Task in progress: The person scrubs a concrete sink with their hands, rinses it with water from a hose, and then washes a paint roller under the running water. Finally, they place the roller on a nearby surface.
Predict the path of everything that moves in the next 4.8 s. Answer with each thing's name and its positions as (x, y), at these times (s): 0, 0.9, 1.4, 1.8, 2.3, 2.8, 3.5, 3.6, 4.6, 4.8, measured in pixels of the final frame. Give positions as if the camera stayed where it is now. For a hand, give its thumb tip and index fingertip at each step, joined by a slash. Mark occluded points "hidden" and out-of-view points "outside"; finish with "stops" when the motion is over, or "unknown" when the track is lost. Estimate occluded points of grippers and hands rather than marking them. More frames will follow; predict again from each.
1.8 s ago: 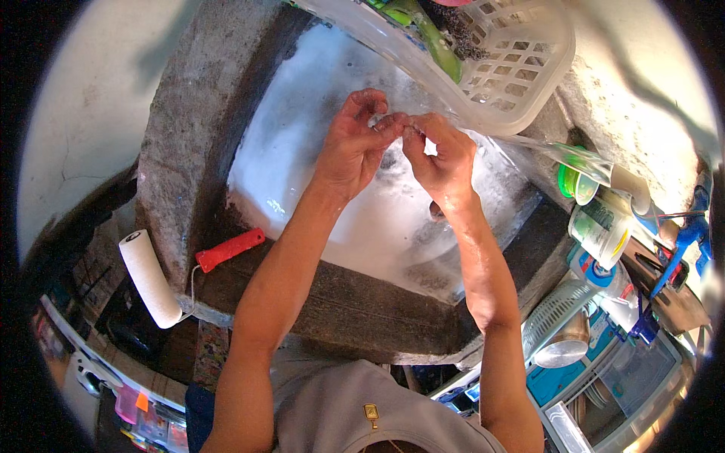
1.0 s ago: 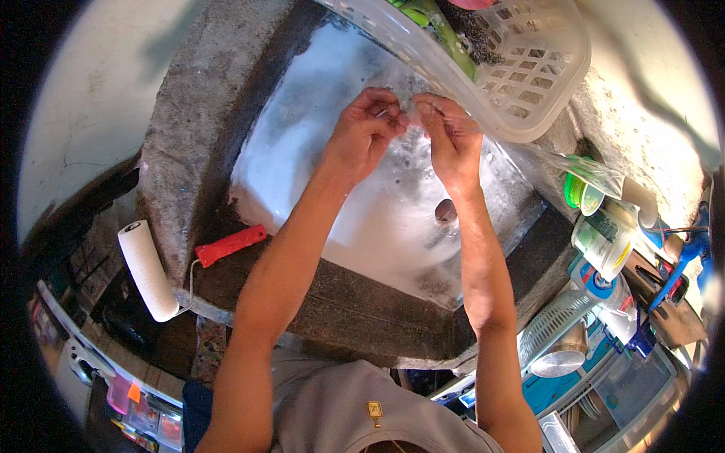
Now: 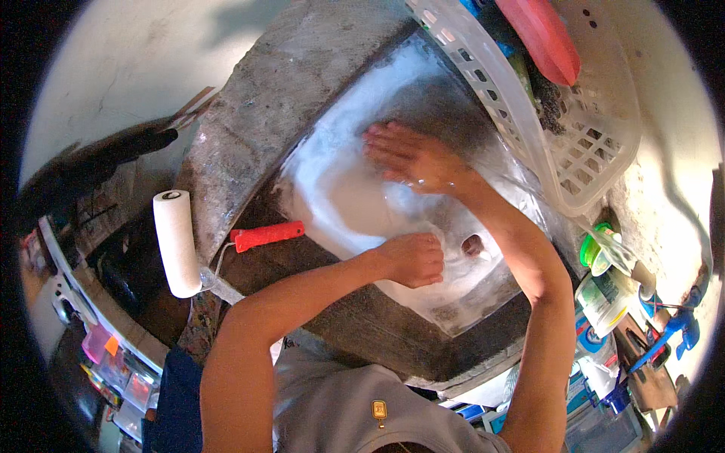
left hand: (432, 278)/(440, 264) (429, 267)/(442, 254) (430, 240)/(437, 210) (406, 213)/(408, 198) (422, 222)/(425, 190) (457, 218)/(459, 172) (460, 268)/(487, 246) (456, 264)/(483, 241) (374, 168)/(342, 127) (447, 233)/(444, 186)
right hand: (388, 174)/(368, 149) (386, 189)/(370, 162) (412, 148)/(411, 117) (426, 135)/(429, 102) (431, 157)/(424, 129) (507, 229)/(517, 210) (496, 257)/(521, 251) (490, 252)/(516, 246) (496, 255)/(520, 241) (496, 255)/(520, 241)

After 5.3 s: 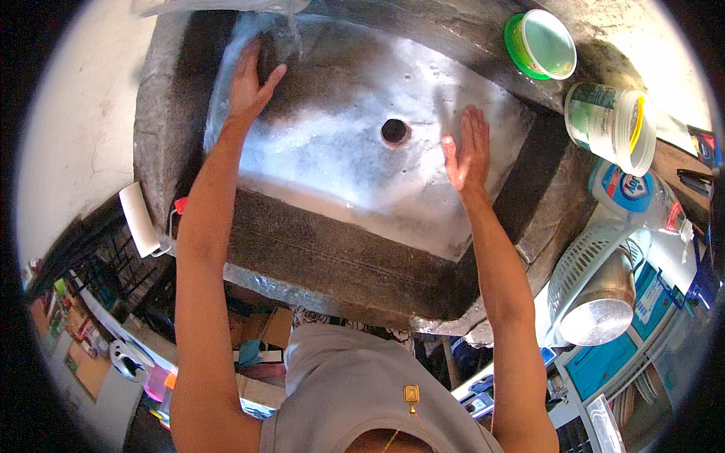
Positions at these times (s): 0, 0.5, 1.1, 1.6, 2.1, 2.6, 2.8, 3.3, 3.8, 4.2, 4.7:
left hand: (293, 70)/(267, 43) (388, 138)/(389, 111) (292, 21)/(288, 7) (289, 51)/(288, 49) (339, 62)/(307, 39) (349, 68)/(314, 41) unknown
right hand: (446, 137)/(467, 112) (445, 137)/(467, 112) (444, 138)/(465, 114) (448, 137)/(467, 115) (296, 124)/(291, 107) (289, 81)/(284, 55) (283, 86)/(281, 57) (289, 97)/(286, 67) (288, 87)/(289, 57) (287, 85)/(287, 56) (288, 81)/(285, 55)

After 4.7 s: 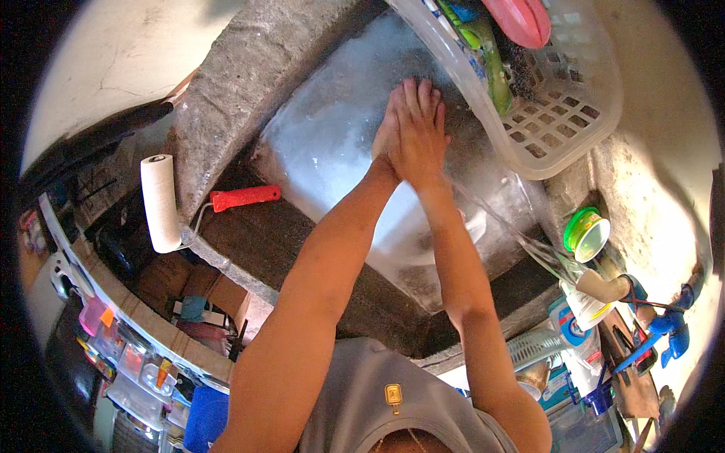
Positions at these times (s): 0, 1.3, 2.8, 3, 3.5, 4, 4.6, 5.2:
left hand: (446, 141)/(436, 96) (426, 131)/(431, 92) (438, 146)/(431, 102) (443, 143)/(438, 100) (447, 148)/(438, 107) (451, 152)/(445, 106) (451, 162)/(441, 108) (449, 152)/(444, 101)
right hand: (390, 122)/(400, 90) (405, 142)/(427, 112) (407, 126)/(427, 101) (405, 126)/(425, 99) (405, 129)/(427, 103) (401, 129)/(418, 104) (400, 130)/(422, 102) (403, 126)/(423, 100)

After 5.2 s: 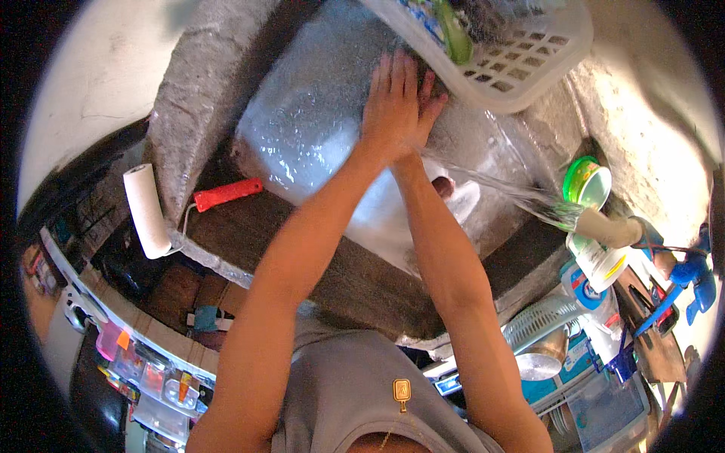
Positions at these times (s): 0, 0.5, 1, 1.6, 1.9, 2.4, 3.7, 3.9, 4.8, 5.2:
left hand: (428, 121)/(412, 69) (431, 116)/(423, 66) (402, 126)/(397, 92) (412, 189)/(409, 135) (434, 203)/(444, 159) (313, 183)/(342, 128) (370, 183)/(356, 140) (341, 148)/(294, 126) (438, 222)/(437, 176) (347, 201)/(353, 150)
right hand: (376, 102)/(393, 72) (376, 103)/(392, 74) (381, 99)/(393, 72) (470, 193)/(490, 179) (444, 189)/(476, 177) (397, 261)/(443, 227) (455, 192)/(486, 178) (453, 192)/(486, 177) (460, 198)/(485, 181) (456, 198)/(483, 181)

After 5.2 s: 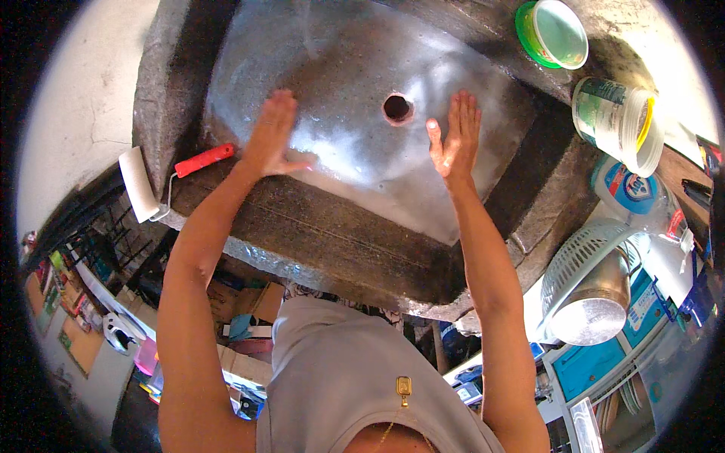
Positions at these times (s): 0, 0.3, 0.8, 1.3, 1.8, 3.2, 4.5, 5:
left hand: (315, 154)/(300, 100) (381, 174)/(387, 107) (294, 74)/(262, 33) (388, 121)/(392, 57) (317, 156)/(357, 105) (321, 73)/(316, 36) (398, 92)/(399, 55) (316, 42)/(310, 21)
right hand: (427, 121)/(455, 96) (424, 122)/(456, 96) (429, 119)/(458, 96) (455, 103)/(488, 87) (377, 188)/(407, 139) (354, 153)/(407, 106) (422, 96)/(455, 77) (433, 116)/(467, 107)

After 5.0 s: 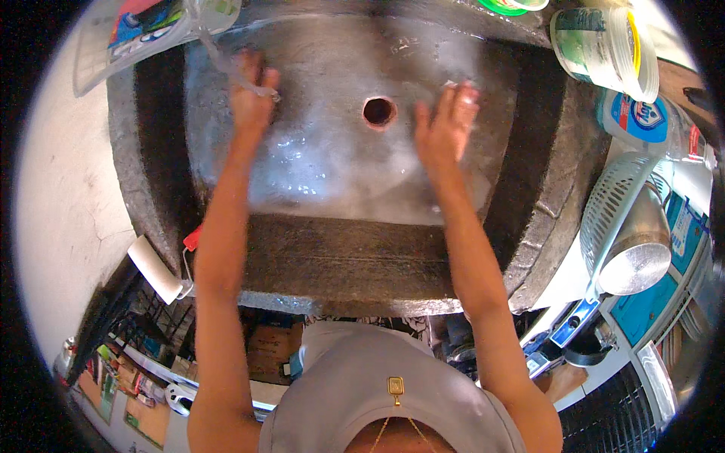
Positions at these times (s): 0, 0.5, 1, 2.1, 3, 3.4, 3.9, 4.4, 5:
left hand: (276, 75)/(262, 56) (190, 96)/(205, 83) (198, 70)/(215, 45) (338, 123)/(313, 97) (333, 135)/(302, 92) (348, 193)/(338, 117) (324, 121)/(291, 77) (380, 105)/(370, 61) (359, 193)/(344, 118)
right hand: (419, 107)/(449, 86) (356, 93)/(350, 85) (253, 28)/(251, 33) (247, 109)/(273, 113) (342, 166)/(343, 151) (379, 179)/(367, 141) (355, 144)/(406, 95) (403, 111)/(433, 73) (384, 190)/(417, 125)

